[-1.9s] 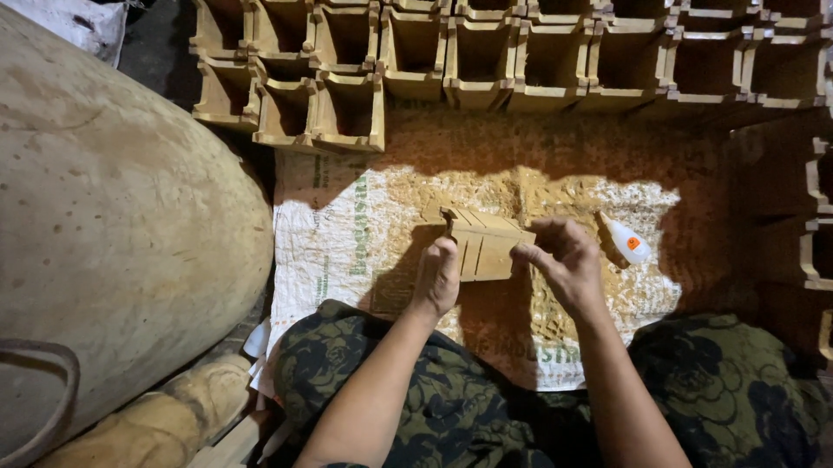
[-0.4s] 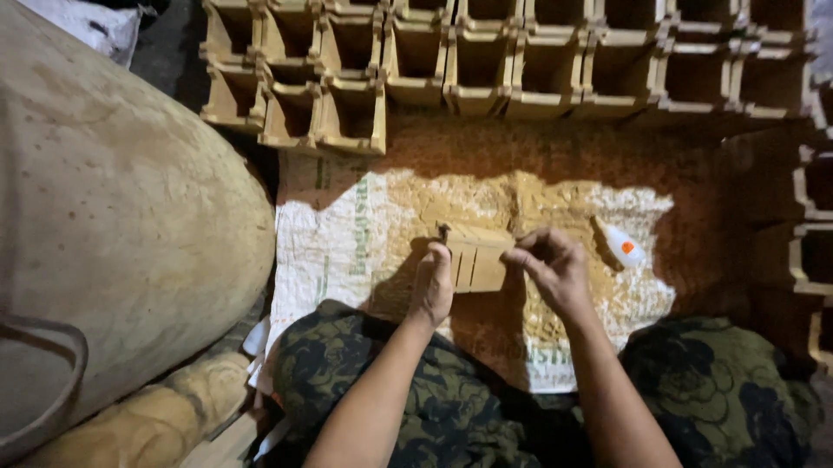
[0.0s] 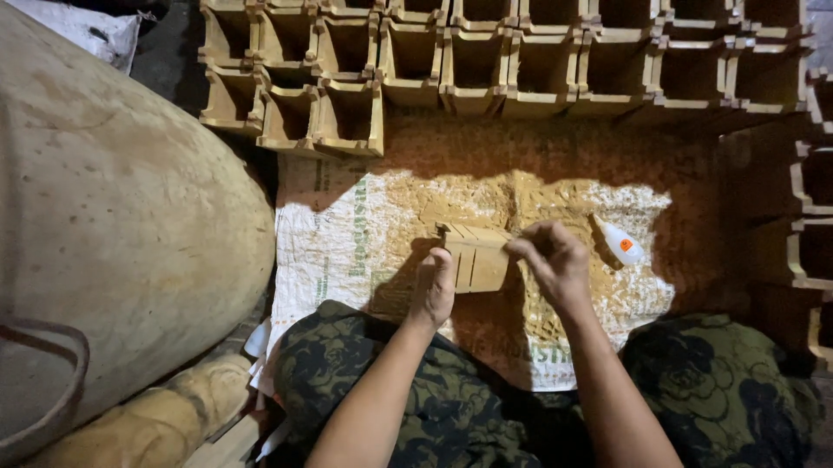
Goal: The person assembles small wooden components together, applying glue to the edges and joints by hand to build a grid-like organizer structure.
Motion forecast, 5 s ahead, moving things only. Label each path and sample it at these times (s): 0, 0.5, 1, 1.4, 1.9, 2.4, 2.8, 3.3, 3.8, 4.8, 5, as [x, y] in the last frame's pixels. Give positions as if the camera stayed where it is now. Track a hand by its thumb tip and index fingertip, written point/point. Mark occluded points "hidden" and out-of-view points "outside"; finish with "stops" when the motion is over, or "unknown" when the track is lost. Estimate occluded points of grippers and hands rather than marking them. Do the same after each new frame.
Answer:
small grooved wooden box: [476, 257] [457, 247] [470, 253] [474, 259] [478, 261] [463, 250] [472, 254] [474, 255] [478, 256] [473, 257] [467, 260]
left hand: [435, 256]/[454, 277] [423, 234]/[447, 248] [418, 247]/[442, 252] [431, 252]/[455, 258] [436, 251]/[456, 279] [414, 245]/[443, 265] [424, 248]/[451, 265] [430, 246]/[452, 275] [430, 245]/[450, 278] [425, 248]/[448, 252] [426, 245]/[449, 252]
right hand: [514, 248]/[526, 232] [529, 253]/[529, 247] [535, 258]/[533, 253] [504, 254]/[512, 248] [518, 241]/[525, 230] [516, 262]/[513, 258] [530, 250]/[530, 247] [522, 250]/[531, 236] [521, 253]/[531, 233] [518, 245]/[522, 246] [488, 248]/[497, 245]

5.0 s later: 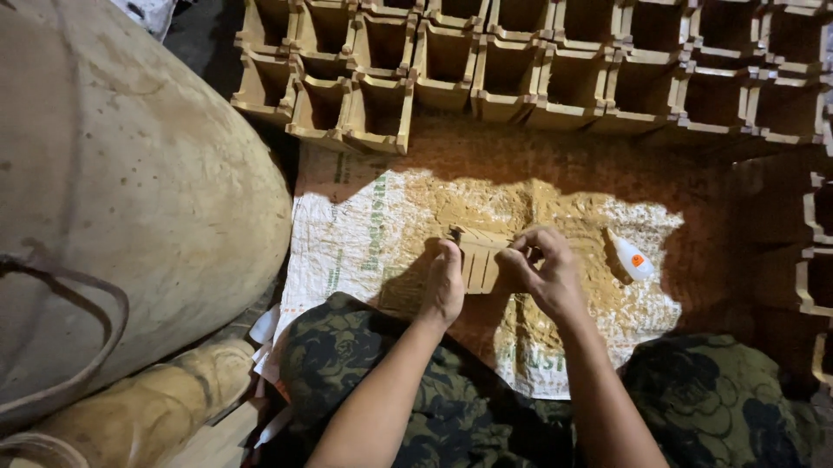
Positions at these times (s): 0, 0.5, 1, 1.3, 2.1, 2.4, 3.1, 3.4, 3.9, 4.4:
small grooved wooden box: [484, 261] [489, 259] [473, 248] [492, 256] [492, 261] [486, 250] [510, 303] [505, 304] [503, 302] [499, 301]
left hand: [445, 243]/[464, 253] [444, 242]/[468, 258] [426, 236]/[460, 247] [443, 238]/[462, 250] [451, 243]/[474, 255] [442, 225]/[468, 235] [471, 286]/[463, 271] [461, 293]/[474, 279] [467, 296]/[473, 285] [461, 291]/[471, 283]
right hand: [507, 251]/[516, 249] [529, 230]/[533, 223] [529, 287]/[524, 282] [550, 250]/[554, 251] [521, 241]/[527, 232] [548, 241]/[548, 238] [576, 285]/[578, 287] [528, 300]/[534, 297] [517, 286]/[527, 274] [514, 290]/[528, 263]

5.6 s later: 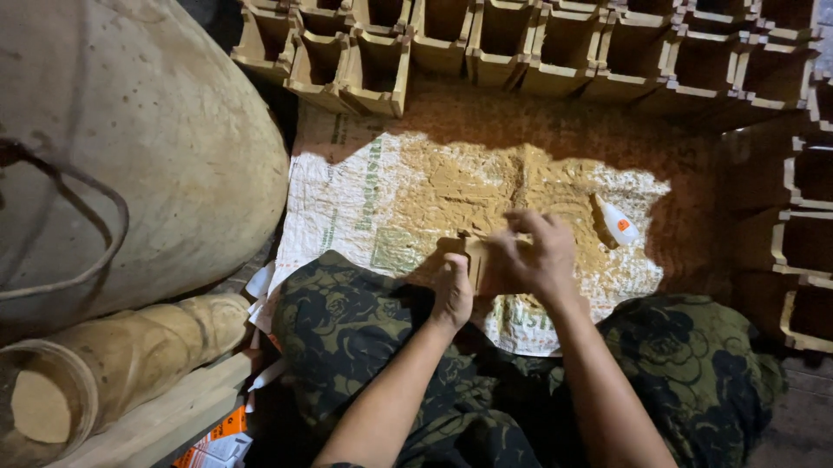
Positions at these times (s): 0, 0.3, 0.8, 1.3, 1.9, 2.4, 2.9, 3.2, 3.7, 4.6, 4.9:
white plastic glue bottle: [618, 224] [618, 224] [614, 219] [552, 274] [506, 293] [505, 299] [502, 295] [495, 303] [500, 291] stops
left hand: [451, 256]/[472, 253] [455, 258]/[468, 258] [434, 242]/[464, 244] [442, 237]/[457, 228] [452, 238]/[459, 226] [449, 237]/[464, 233] [455, 231]/[456, 226] [455, 231]/[453, 226] [481, 263]/[468, 236] [481, 270]/[474, 248] [484, 276]/[478, 256]
right hand: [496, 238]/[505, 227] [486, 241]/[494, 216] [614, 232]/[632, 209] [542, 289]/[559, 276] [493, 324]/[511, 304] [492, 322]/[512, 312] [492, 314]/[509, 311] [480, 328]/[496, 316] [491, 312]/[507, 298] [484, 312]/[504, 301] [490, 321]/[511, 299]

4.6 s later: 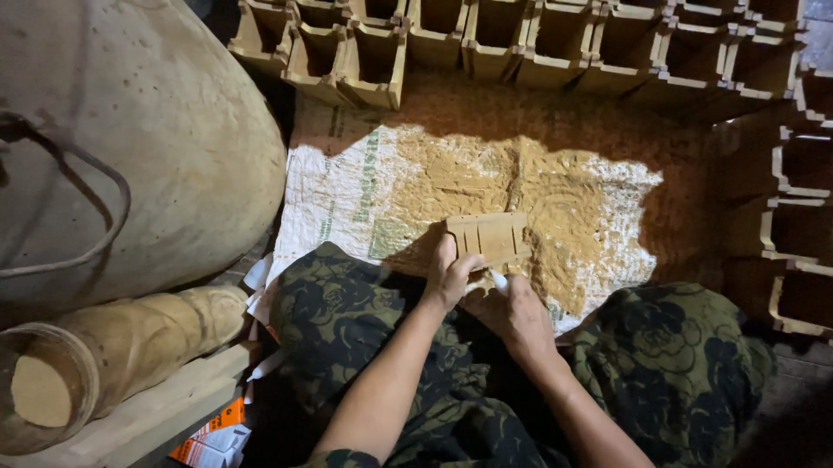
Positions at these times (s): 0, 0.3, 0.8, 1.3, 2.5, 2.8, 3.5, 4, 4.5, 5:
small grooved wooden box: [487, 241] [489, 240] [488, 242] [490, 241] [496, 244] [497, 245] [503, 253] stops
white plastic glue bottle: [500, 281] [500, 281] [500, 280] [499, 279] [508, 280] [513, 282] [541, 271] [510, 262] [500, 263] [494, 261]
left hand: [480, 259]/[472, 239] [483, 265]/[477, 245] [476, 257]/[468, 237] [481, 265]/[474, 238] [475, 261]/[468, 244] [475, 265]/[472, 254] [476, 240]/[481, 234] [464, 232]/[503, 228] [461, 235]/[488, 217] [463, 237]/[492, 221]
right hand: [484, 301]/[503, 291] [489, 312]/[510, 290] [488, 303]/[507, 286] [494, 303]/[511, 282] [492, 304]/[508, 282] [500, 295]/[515, 279] [527, 283]/[541, 264] [500, 271]/[516, 256] [499, 268]/[505, 256] [497, 266]/[502, 259]

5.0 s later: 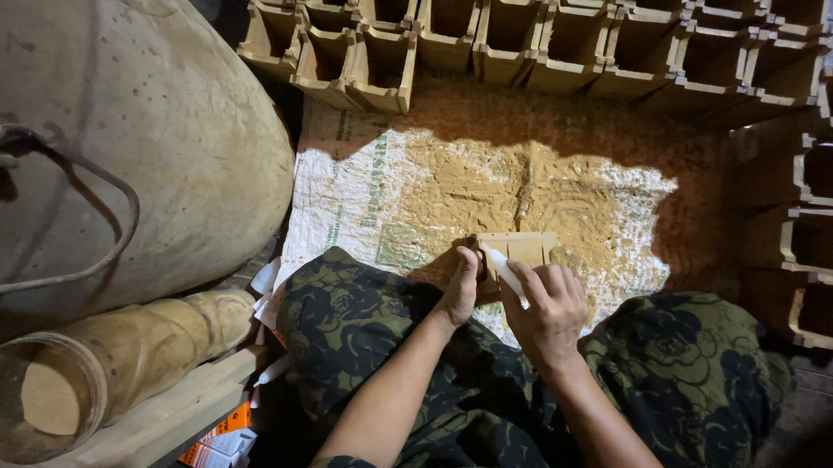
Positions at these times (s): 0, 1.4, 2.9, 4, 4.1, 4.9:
white plastic glue bottle: [504, 270] [502, 273] [527, 272] [549, 272] [552, 272] [565, 270]
left hand: [473, 246]/[502, 229] [471, 240]/[497, 232] [469, 246]/[475, 274] [459, 252]/[484, 265] stops
right hand: [506, 275]/[512, 268] [508, 277]/[509, 272] [537, 280]/[531, 269] [555, 281]/[550, 270] [558, 281]/[554, 270] [572, 281]/[569, 271]

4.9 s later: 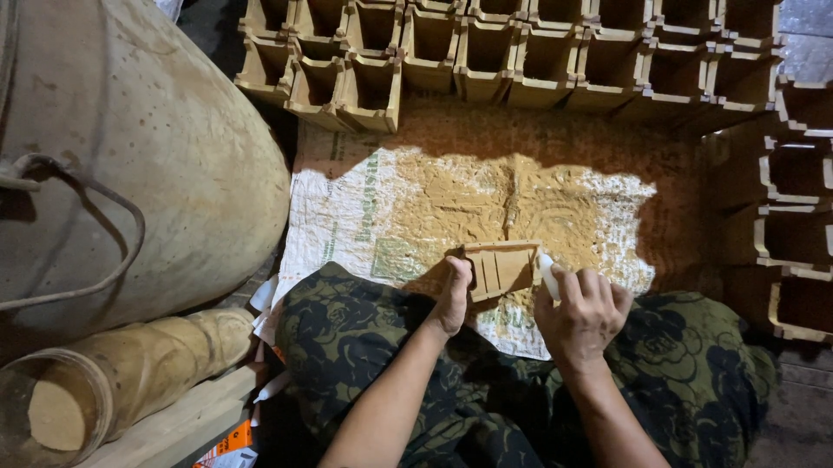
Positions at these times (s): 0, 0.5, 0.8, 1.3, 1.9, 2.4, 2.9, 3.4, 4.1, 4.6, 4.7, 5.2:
small grooved wooden box: [501, 268] [487, 255] [448, 231] [459, 236] [423, 218] [428, 239] [449, 243] [449, 250] [412, 226] [432, 227] [438, 230] [464, 243]
white plastic glue bottle: [548, 273] [614, 249] [664, 211] [673, 219] [679, 231] [654, 240] [650, 231] stops
left hand: [452, 263]/[476, 278] [509, 297]/[480, 265] [455, 259]/[440, 245] [466, 270]/[436, 245] [440, 249]/[413, 226] [442, 266]/[419, 244] [483, 282]/[446, 246] [481, 290]/[442, 255] [414, 246]/[389, 229] [408, 242]/[412, 248] [409, 246]/[413, 246] [431, 260]/[426, 242]
right hand: [558, 284]/[554, 275] [596, 253]/[615, 245] [654, 214]/[666, 210] [664, 225]/[679, 219] [672, 243]/[694, 244] [686, 253]/[703, 233] [569, 250]/[568, 242] [486, 308]/[489, 293] [519, 268]/[520, 239] [492, 267]/[496, 241] [489, 270]/[492, 249] [517, 264]/[520, 256]

